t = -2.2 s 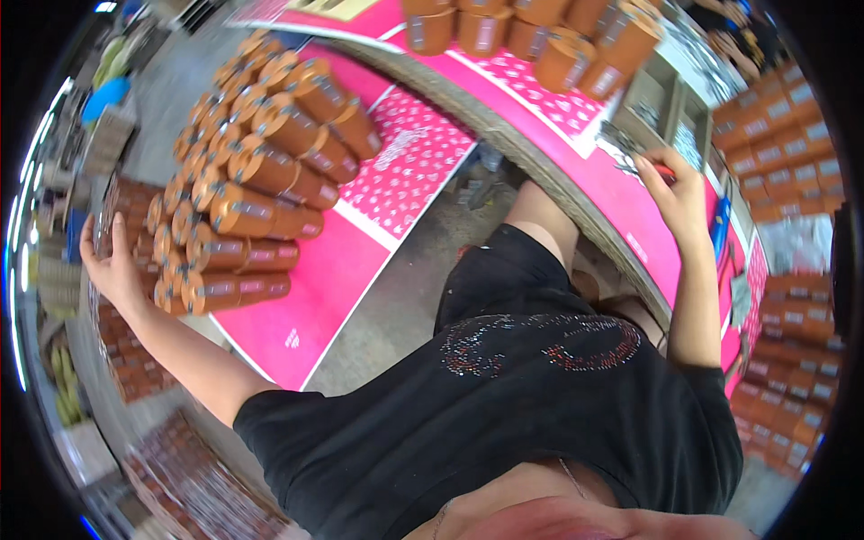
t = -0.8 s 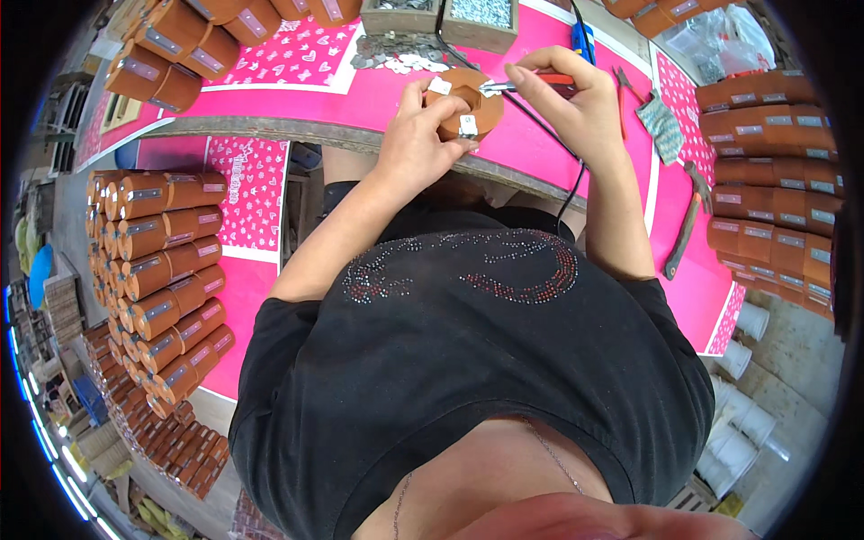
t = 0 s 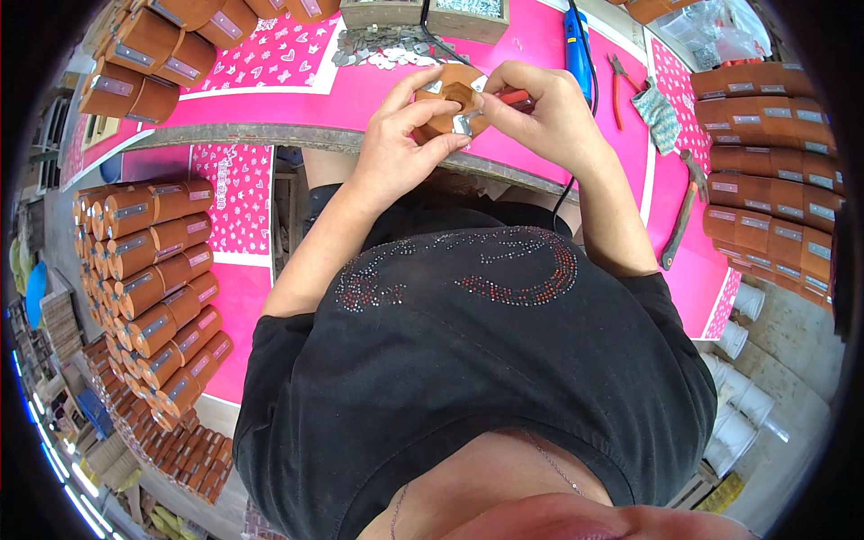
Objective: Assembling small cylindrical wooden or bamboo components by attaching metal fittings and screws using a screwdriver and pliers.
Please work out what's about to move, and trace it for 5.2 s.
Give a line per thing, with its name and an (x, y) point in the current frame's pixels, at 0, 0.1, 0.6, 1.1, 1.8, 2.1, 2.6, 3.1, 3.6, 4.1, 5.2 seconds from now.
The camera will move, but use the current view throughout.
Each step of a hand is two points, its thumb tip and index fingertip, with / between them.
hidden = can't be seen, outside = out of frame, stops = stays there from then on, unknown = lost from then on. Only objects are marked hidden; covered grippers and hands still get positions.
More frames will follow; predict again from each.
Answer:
red-handled screwdriver: (502, 101) (504, 98) (547, 92) (507, 97) (494, 106) (484, 97) (482, 97) (489, 94) (481, 93) (578, 67) (483, 80)
left hand: (463, 141)/(458, 107) (465, 137)/(459, 106) (466, 145)/(458, 115) (468, 139)/(457, 108) (476, 144)/(463, 109) (487, 140)/(467, 103) (493, 142)/(449, 82) (483, 129)/(446, 69) (491, 144)/(464, 80) (447, 127)/(439, 94) (462, 128)/(444, 100)
right hand: (485, 97)/(494, 90) (489, 93)/(499, 87) (529, 80)/(535, 78) (489, 94)/(494, 91) (479, 120)/(476, 93) (452, 96)/(472, 90) (449, 88)/(467, 85) (454, 92)/(466, 87) (447, 88)/(458, 81) (566, 50)/(568, 49) (453, 76)/(470, 69)

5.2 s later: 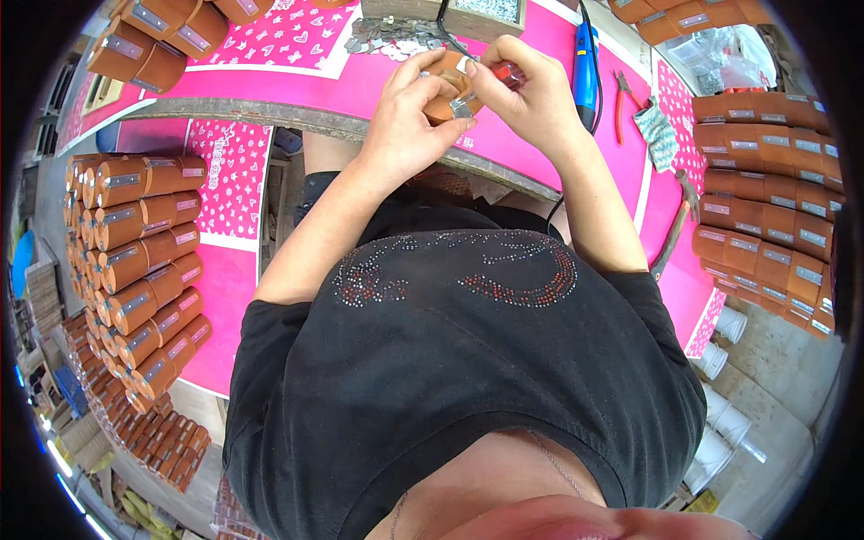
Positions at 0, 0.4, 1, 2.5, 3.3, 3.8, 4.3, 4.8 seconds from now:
red-handled screwdriver: (497, 78) (496, 79) (499, 79) (475, 77) (575, 46) (538, 78) (475, 69) (478, 66)
wooden cylinder with metal brackets: (450, 88) (450, 88) (454, 88) (442, 97) (426, 86) (428, 72) stops
left hand: (469, 124)/(454, 95) (469, 124)/(456, 96) (470, 124)/(457, 96) (459, 124)/(455, 93) (403, 107)/(422, 75) (428, 102)/(421, 72) (438, 103)/(433, 81) (442, 104)/(435, 81)
right hand: (468, 70)/(484, 67) (468, 73)/(484, 69) (470, 71)/(486, 70) (450, 80)/(468, 73) (568, 27)/(572, 39) (524, 58)/(530, 65) (453, 58)/(466, 57) (448, 64)/(460, 57)

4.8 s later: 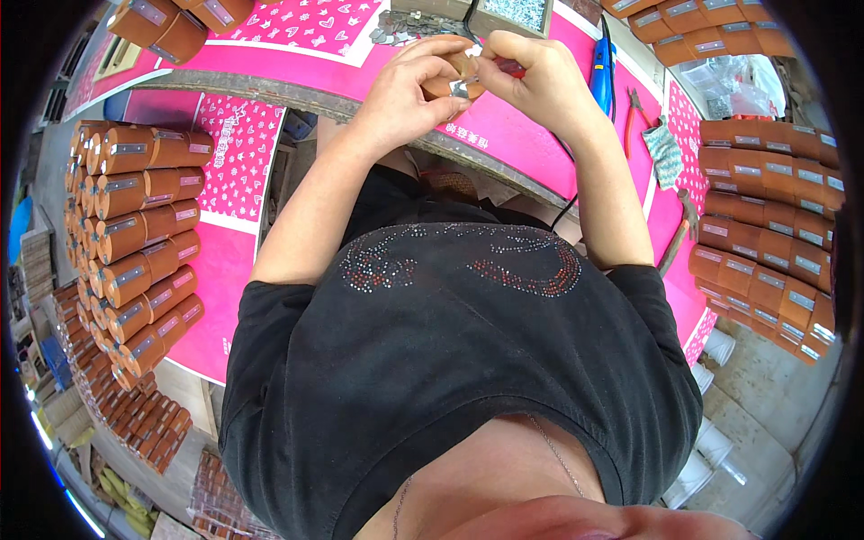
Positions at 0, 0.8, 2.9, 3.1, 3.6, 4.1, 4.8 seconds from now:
red-handled screwdriver: (502, 69) (480, 57) (542, 110) (515, 134) stops
wooden cylinder with metal brackets: (455, 74) (429, 63) (509, 42) (563, 73) (541, 69) (519, 65) (525, 49)
left hand: (462, 103)/(457, 80) (463, 102)/(454, 76) (470, 121)/(465, 71) (498, 116)/(493, 47) (490, 116)/(489, 54) (491, 118)/(491, 56) (474, 100)/(474, 49)
right hand: (474, 64)/(486, 58) (456, 60)/(467, 55) (547, 98)/(542, 115) (514, 123)/(504, 129) (504, 125)/(497, 126) stops

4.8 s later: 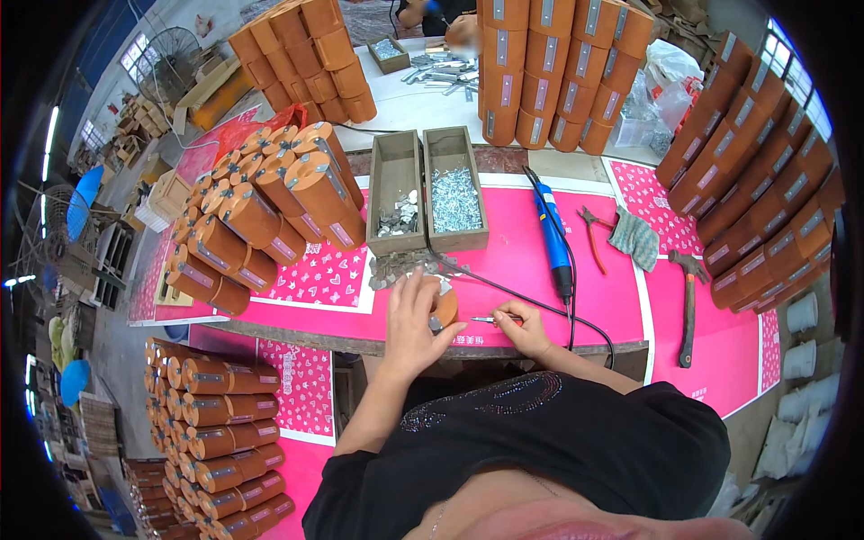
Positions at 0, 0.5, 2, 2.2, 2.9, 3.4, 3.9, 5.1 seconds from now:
red-handled screwdriver: (502, 319) (502, 320) (515, 293) (499, 287) (430, 314) (420, 318) (461, 299) (469, 319)
wooden cylinder with metal brackets: (436, 305) (437, 306) (327, 416) (303, 513) (293, 522) (287, 524) stops
left hand: (454, 315)/(435, 279) (460, 314)/(445, 293) (355, 428)/(322, 409) (319, 512)/(287, 498) (296, 522)/(293, 529) (294, 521)/(281, 533) (305, 468)/(286, 475) (337, 185)/(308, 174)
right hand: (495, 315)/(493, 316) (498, 316)/(494, 317) (511, 284)/(514, 294) (496, 275)/(502, 288) (424, 303)/(423, 306) (413, 307)/(416, 311) (457, 288)/(458, 298) (467, 313)/(462, 318)

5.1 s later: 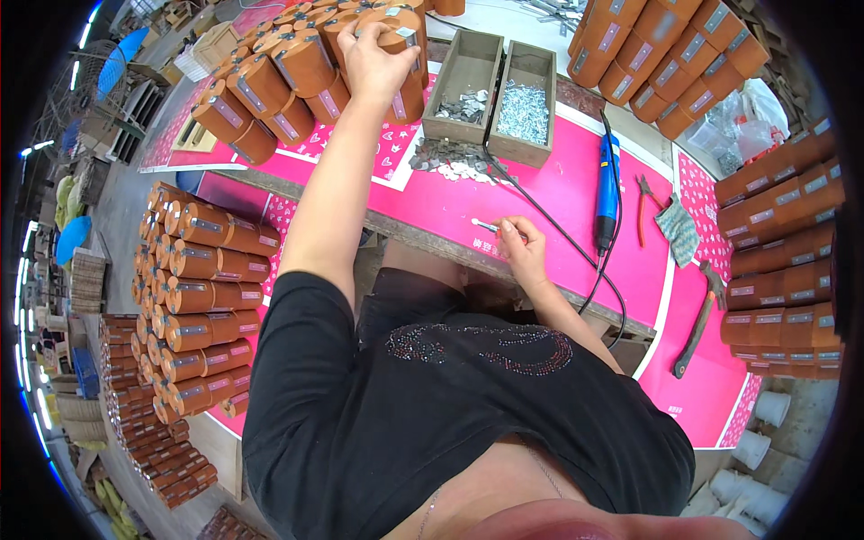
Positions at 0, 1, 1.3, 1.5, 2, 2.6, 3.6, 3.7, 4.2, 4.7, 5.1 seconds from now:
red-handled screwdriver: (499, 229) (544, 220) (539, 214) (538, 214) (535, 214) (527, 201) (527, 200) (528, 202) (521, 200) (526, 203) (524, 190)
wooden cylinder with metal brackets: (393, 38) (499, 207) (500, 208) (499, 209) (498, 211) (494, 205) (499, 208) (498, 209) (500, 208) (498, 208) (503, 201)
left hand: (410, 51)/(383, 32) (503, 241)/(500, 216) (503, 241)/(500, 217) unknown
right hand: (500, 223)/(493, 227) (529, 213)/(532, 206) (521, 213)/(525, 204) (517, 214)/(523, 201) (515, 219)/(517, 203) (522, 216)/(517, 203) (505, 197)/(527, 189) (505, 198)/(524, 195) (499, 198)/(516, 195) (506, 200)/(522, 199) (500, 188)/(516, 187)

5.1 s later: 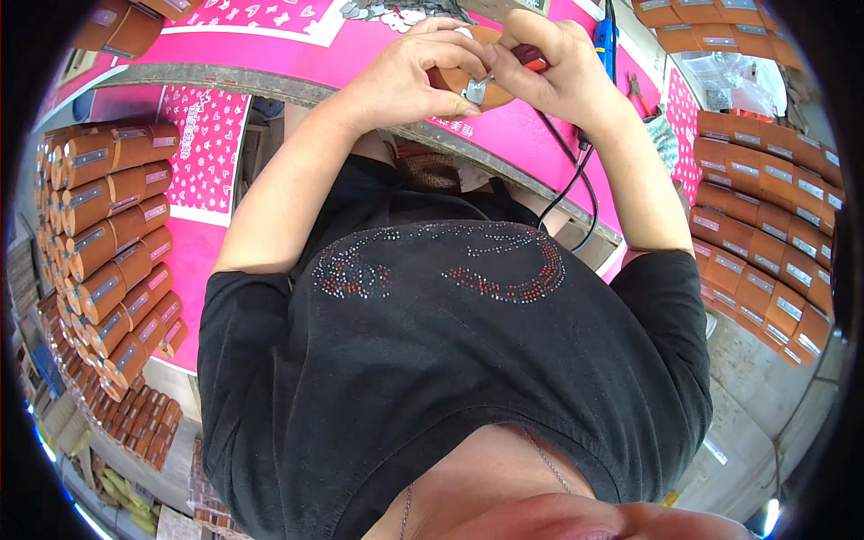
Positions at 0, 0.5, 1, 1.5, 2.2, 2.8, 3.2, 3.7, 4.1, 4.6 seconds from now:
red-handled screwdriver: (524, 61) (518, 72) (569, 73) (527, 61) (512, 63) (494, 56) (500, 55) (511, 50) (505, 55) (545, 65)
wooden cylinder with metal brackets: (478, 67) (469, 66) (463, 51) (462, 62) (460, 64) (462, 66) (462, 63) (471, 61) (468, 53) (446, 53)
left hand: (470, 107)/(477, 80) (488, 110)/(484, 71) (470, 89)/(460, 52) (468, 101)/(464, 68) (468, 102)/(466, 68) (478, 104)/(468, 68) (497, 105)/(474, 70) (487, 100)/(495, 46) (485, 95)/(474, 55) (462, 103)/(444, 63)
right hand: (487, 52)/(510, 54) (488, 61)/(507, 52) (567, 52)/(563, 54) (501, 37)/(512, 52) (485, 65)/(498, 55) (469, 58)/(494, 59) (469, 54)/(485, 48) (476, 43)/(482, 36) (474, 51)/(484, 42) (549, 42)/(547, 52)

